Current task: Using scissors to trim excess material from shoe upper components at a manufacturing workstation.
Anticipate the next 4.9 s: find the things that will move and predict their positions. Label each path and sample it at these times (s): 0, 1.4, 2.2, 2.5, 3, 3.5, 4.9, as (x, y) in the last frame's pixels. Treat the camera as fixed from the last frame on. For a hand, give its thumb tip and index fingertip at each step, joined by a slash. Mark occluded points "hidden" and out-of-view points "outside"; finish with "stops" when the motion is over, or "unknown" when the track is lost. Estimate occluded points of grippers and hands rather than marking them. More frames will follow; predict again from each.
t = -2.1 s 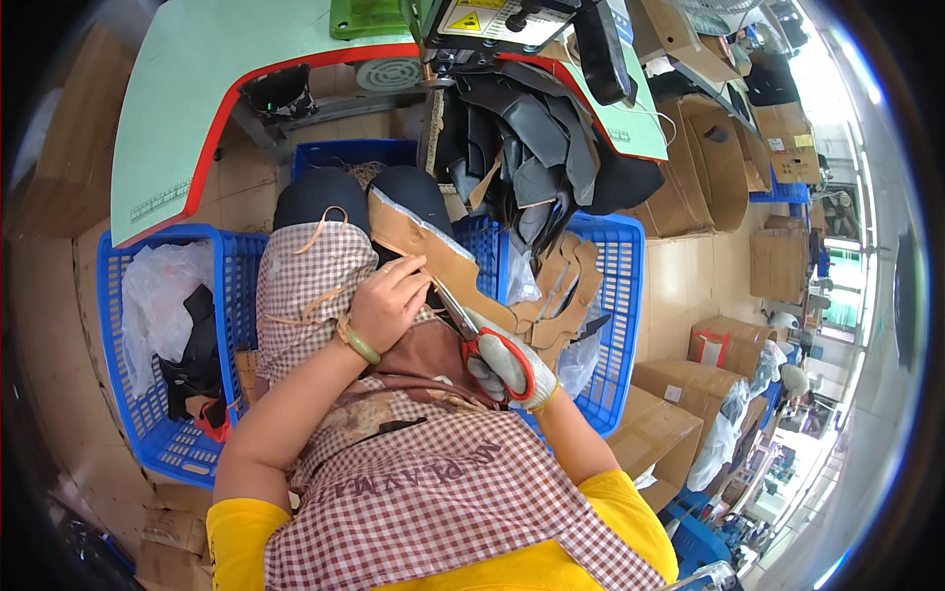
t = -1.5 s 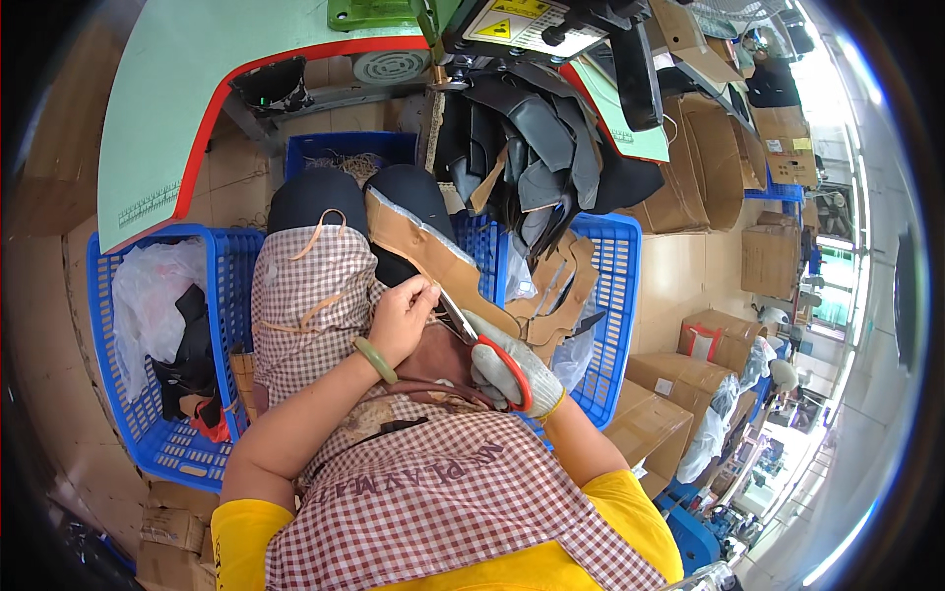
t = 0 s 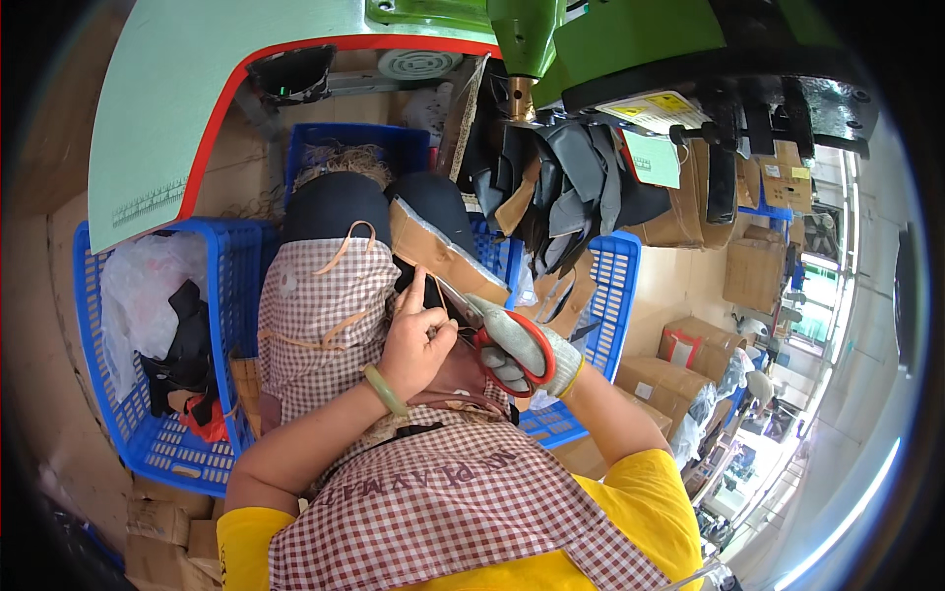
red-handled scissors: (486, 327) (474, 303) (475, 306) (475, 305) (473, 312) (469, 304) (486, 287)
left hand: (451, 327)/(440, 336) (421, 311)/(419, 295) (392, 259)/(404, 271) (396, 262)/(408, 269) (401, 266)/(408, 267) (408, 267)/(415, 288) (425, 275)/(421, 302)
right hand: (496, 314)/(471, 304) (484, 294)/(455, 288) (489, 299)/(460, 305) (485, 297)/(458, 302) (488, 297)/(457, 302) (472, 305)/(447, 287) (494, 296)/(469, 276)

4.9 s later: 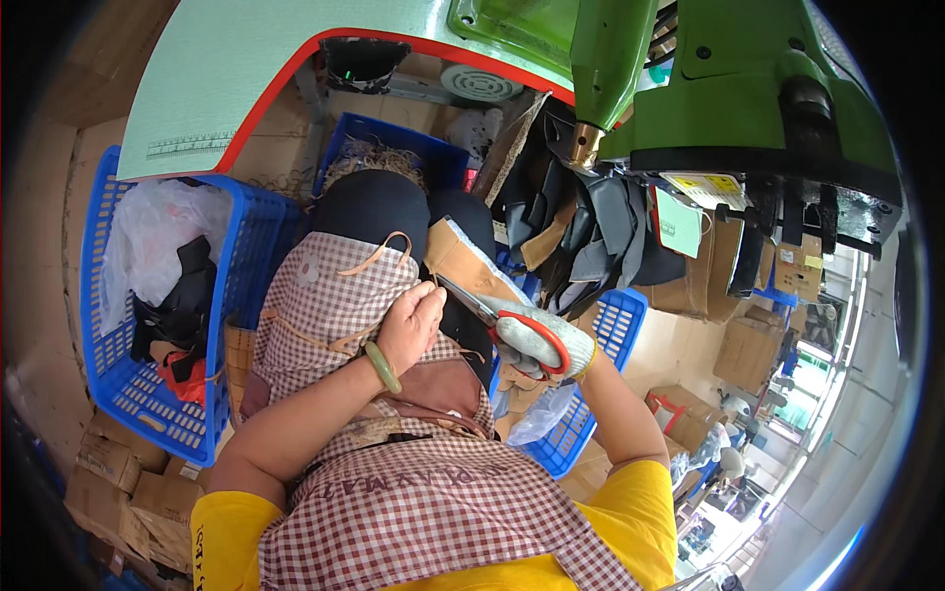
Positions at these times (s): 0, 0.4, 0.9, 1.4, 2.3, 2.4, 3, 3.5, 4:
red-handled scissors: (498, 318) (490, 308) (485, 339) (533, 316) (482, 339) (482, 338) (477, 333) (483, 349) (485, 351)
tan leather shoe upper piece: (475, 273) (474, 268) (481, 289) (481, 289) (454, 293) (454, 292) (452, 287) (443, 291) (444, 291)
left hand: (442, 293)/(432, 318) (449, 295)/(438, 322) (450, 321)/(434, 351) (436, 297)/(434, 289) (425, 302)/(423, 307) (424, 299)/(421, 305) (418, 280)/(421, 288) (404, 285)/(410, 285) (414, 285)/(423, 292)
right hand: (505, 328)/(482, 303) (498, 306)/(472, 298) (479, 365)/(472, 321) (524, 329)/(550, 279) (493, 348)/(479, 303) (500, 344)/(479, 301) (497, 339)/(475, 296) (499, 366)/(472, 318) (501, 366)/(465, 333)

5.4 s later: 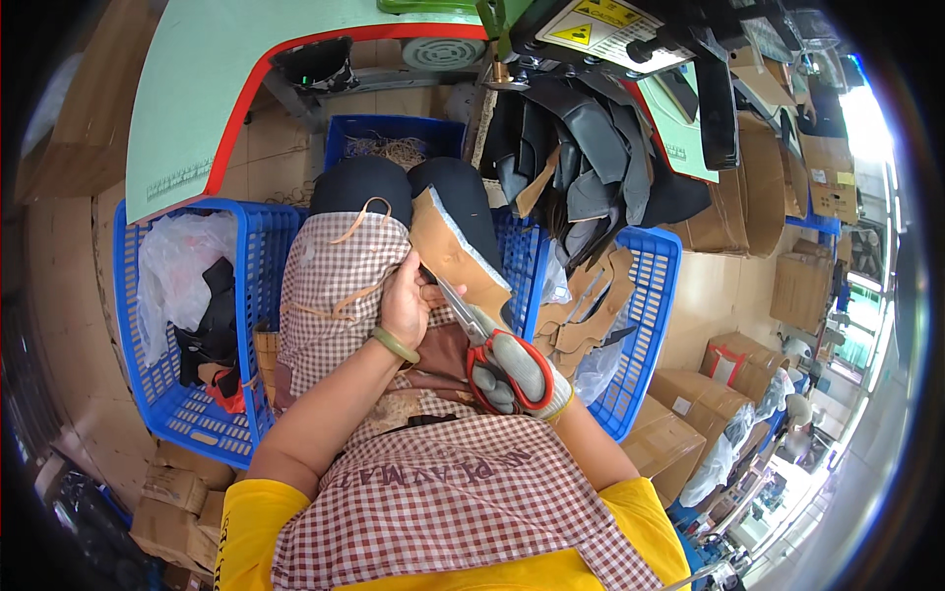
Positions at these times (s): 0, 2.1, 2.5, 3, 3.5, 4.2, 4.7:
red-handled scissors: (481, 341) (485, 330) (484, 324) (482, 318) (483, 312) stops
left hand: (410, 253)/(437, 248) (411, 257)/(441, 257) (410, 256)/(444, 260) (409, 257)/(445, 259) (414, 260)/(438, 263) (423, 259)/(429, 271) (425, 260)/(432, 271)
right hand: (503, 341)/(468, 324) (506, 322)/(472, 309) (505, 316)/(474, 300) (503, 311)/(469, 296) (503, 305)/(470, 289) stops

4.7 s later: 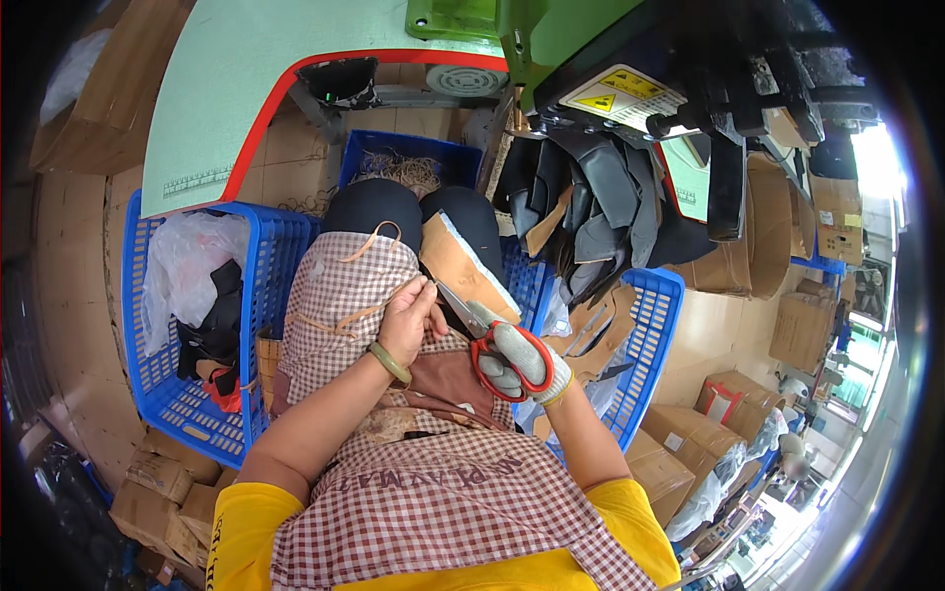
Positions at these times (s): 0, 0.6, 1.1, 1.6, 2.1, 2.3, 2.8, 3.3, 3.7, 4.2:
red-handled scissors: (484, 335) (483, 330) (471, 321) (483, 338) (474, 327) (473, 338) (565, 322) (626, 390) (645, 405) (648, 361)
tan leather shoe upper piece: (470, 276) (471, 274) (471, 274) (471, 276) (470, 274) (469, 279) (475, 296) (600, 290) (602, 328) (602, 328)
left hand: (431, 284)/(437, 295) (432, 283)/(441, 294) (432, 281)/(445, 288) (432, 282)/(443, 288) (432, 282)/(445, 287) (421, 283)/(438, 288) (445, 291)/(443, 293) (455, 316)/(439, 331) (260, 292)/(256, 298) (256, 357)/(246, 345)
right hand: (503, 331)/(473, 314) (501, 323)/(472, 318) (483, 319)/(458, 304) (504, 325)/(468, 331) (495, 318)/(466, 325) (472, 351)/(456, 319) (523, 357)/(543, 294) (631, 369)/(628, 356) (651, 381)/(652, 382) (633, 340)/(642, 331)

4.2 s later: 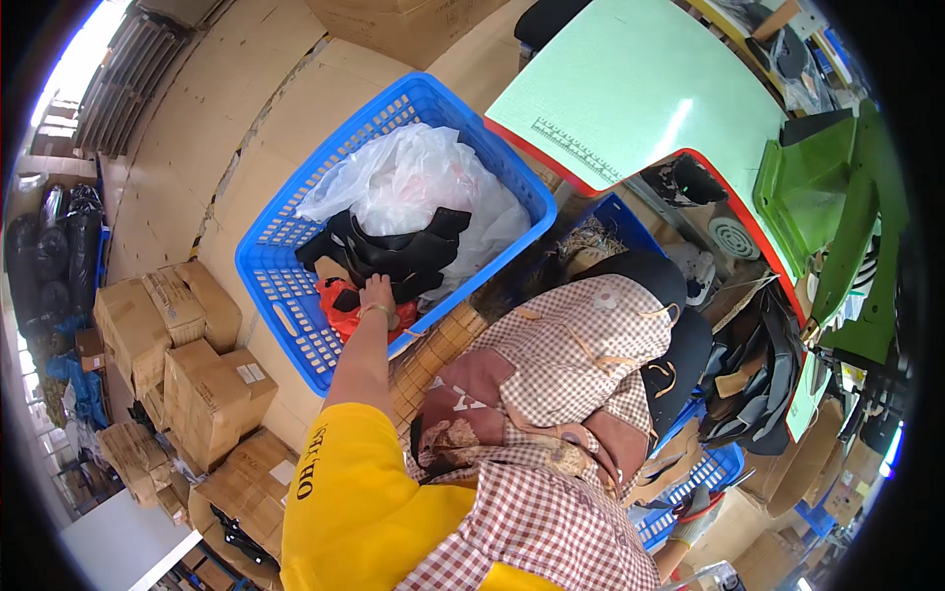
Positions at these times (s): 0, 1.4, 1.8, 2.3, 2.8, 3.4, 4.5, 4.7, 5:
red-handled scissors: (703, 505) (691, 384) (707, 476) (655, 473) (648, 468) (650, 461) stops
tan leather shoe upper piece: (378, 278) (667, 378) (678, 404) (676, 403) (677, 403) (677, 400) (662, 398) stops
left hand: (389, 300)/(387, 282) (644, 383)/(663, 373) (657, 404)/(665, 398) (654, 403)/(665, 397) (653, 405)/(663, 397) (654, 402)/(661, 397) (649, 412)/(638, 419) stops
right hand: (704, 485)/(711, 482) (670, 392)/(700, 363) (690, 474)/(717, 442) (663, 481)/(654, 450) (666, 475)/(645, 446) (668, 469)/(651, 437) (655, 467)/(647, 440) (657, 463)/(647, 438) (664, 461)/(646, 441)

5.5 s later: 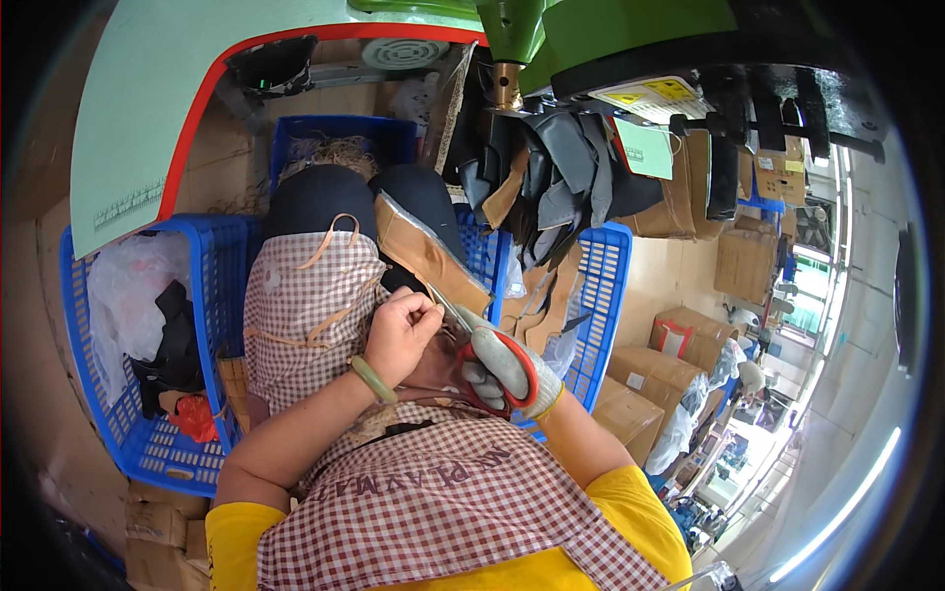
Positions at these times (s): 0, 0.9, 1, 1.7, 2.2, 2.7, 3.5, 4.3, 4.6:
red-handled scissors: (475, 337) (467, 322) (465, 321) (460, 307) (458, 294) (458, 283) (550, 288) (632, 320) (501, 271)
tan leather shoe upper piece: (440, 267) (438, 263) (437, 262) (436, 255) (437, 252) (447, 247) (491, 248) (537, 318) (537, 318)
tan leather shoe upper piece: hidden hidden hidden hidden hidden hidden (167, 373) (173, 365) (228, 335)
left hand: (441, 312)/(436, 322) (428, 325)/(421, 332) (426, 328)/(421, 335) (428, 354)/(414, 363) (445, 372)/(429, 381) (420, 376)/(405, 386) (204, 367)/(203, 366) (187, 365)/(181, 360) (262, 337)/(252, 336)
right hand: (484, 336)/(459, 317) (477, 314)/(451, 302) (475, 313)/(450, 300) (472, 301)/(441, 289) (468, 291)/(441, 286) (455, 296)/(438, 269) (524, 310)/(529, 266) (608, 316)/(611, 313) (484, 312)/(470, 280)

